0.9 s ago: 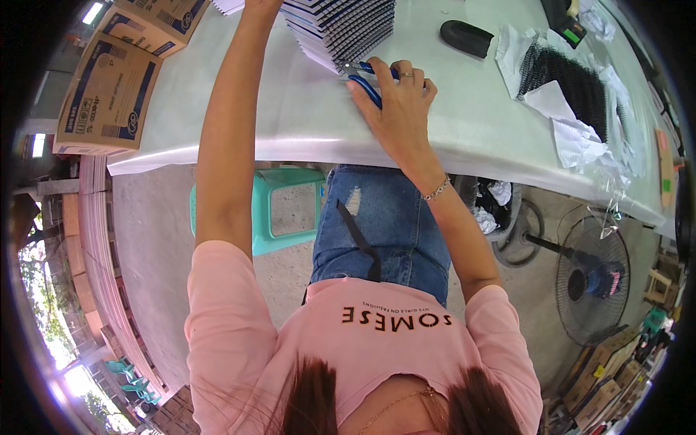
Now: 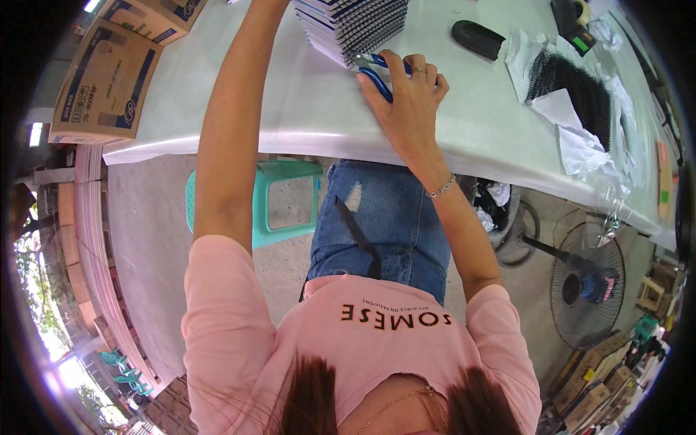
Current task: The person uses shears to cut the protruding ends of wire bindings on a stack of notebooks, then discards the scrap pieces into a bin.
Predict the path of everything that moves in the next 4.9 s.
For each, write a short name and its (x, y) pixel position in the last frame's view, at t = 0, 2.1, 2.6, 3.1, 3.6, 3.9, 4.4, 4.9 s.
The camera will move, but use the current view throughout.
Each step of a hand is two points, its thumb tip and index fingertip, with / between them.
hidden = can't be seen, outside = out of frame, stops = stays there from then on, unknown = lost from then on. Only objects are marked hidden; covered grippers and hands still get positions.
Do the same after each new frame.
right hand: (361, 80)/(382, 55) (361, 81)/(382, 76) (366, 85)/(388, 73) (357, 78)/(377, 81) (360, 84)/(380, 72) (358, 64)/(387, 80) (369, 83)/(385, 65) (369, 85)/(383, 69)

